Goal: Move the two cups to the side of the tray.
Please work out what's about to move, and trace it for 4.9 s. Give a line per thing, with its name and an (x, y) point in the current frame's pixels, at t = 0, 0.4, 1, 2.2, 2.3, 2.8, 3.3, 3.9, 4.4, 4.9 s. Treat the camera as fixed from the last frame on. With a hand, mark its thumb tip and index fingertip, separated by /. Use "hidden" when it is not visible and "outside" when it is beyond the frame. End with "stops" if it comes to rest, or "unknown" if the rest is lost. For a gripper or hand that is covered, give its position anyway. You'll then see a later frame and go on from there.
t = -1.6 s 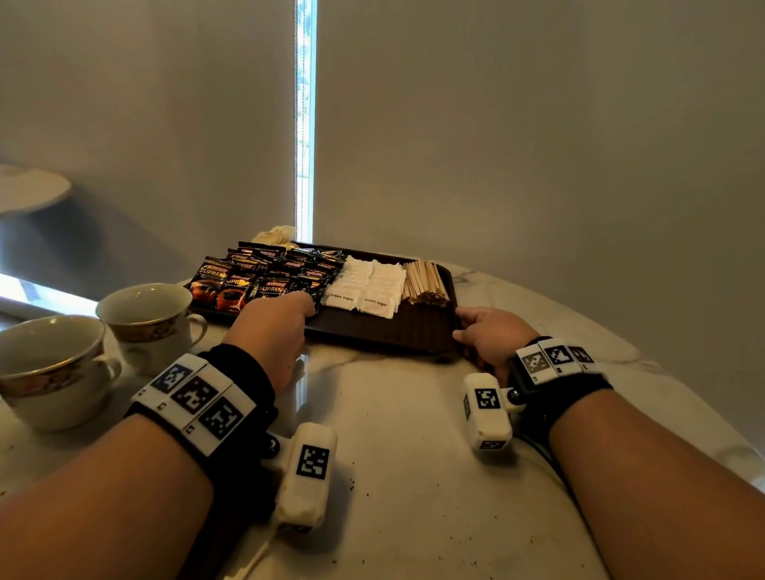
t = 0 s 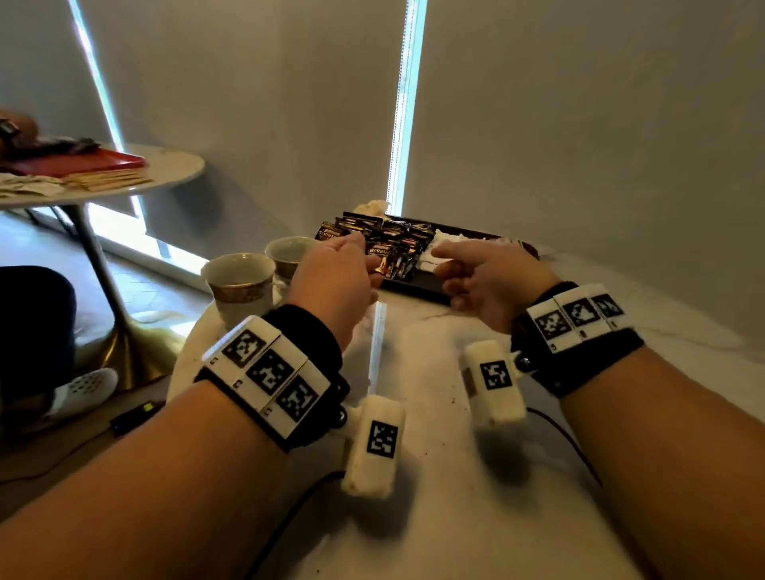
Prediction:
white teacup with patterned band: (239, 287) (239, 287) (239, 287) (538, 176) (582, 203) (612, 273) (599, 270) (603, 267) (604, 267) (610, 265)
white teacup with patterned band: (289, 259) (289, 259) (289, 259) (649, 261) (668, 269) (661, 291) (655, 289) (654, 287) (656, 283) (651, 279)
left hand: (356, 234)/(366, 239) (290, 278)/(313, 286) (302, 298)/(311, 305) (521, 193)/(528, 197) (559, 220)/(567, 228) (593, 279)/(606, 287) (606, 282)/(592, 294) (624, 289)/(592, 273) (622, 294)/(581, 264) (618, 287)/(607, 269)
right hand: (440, 250)/(434, 262) (336, 268)/(346, 274) (320, 263)/(322, 285) (656, 273)/(640, 275) (669, 284)/(653, 284) (663, 301)/(647, 304) (658, 300)/(655, 304) (645, 298)/(649, 296) (639, 291)/(639, 291) (634, 291)/(633, 290)

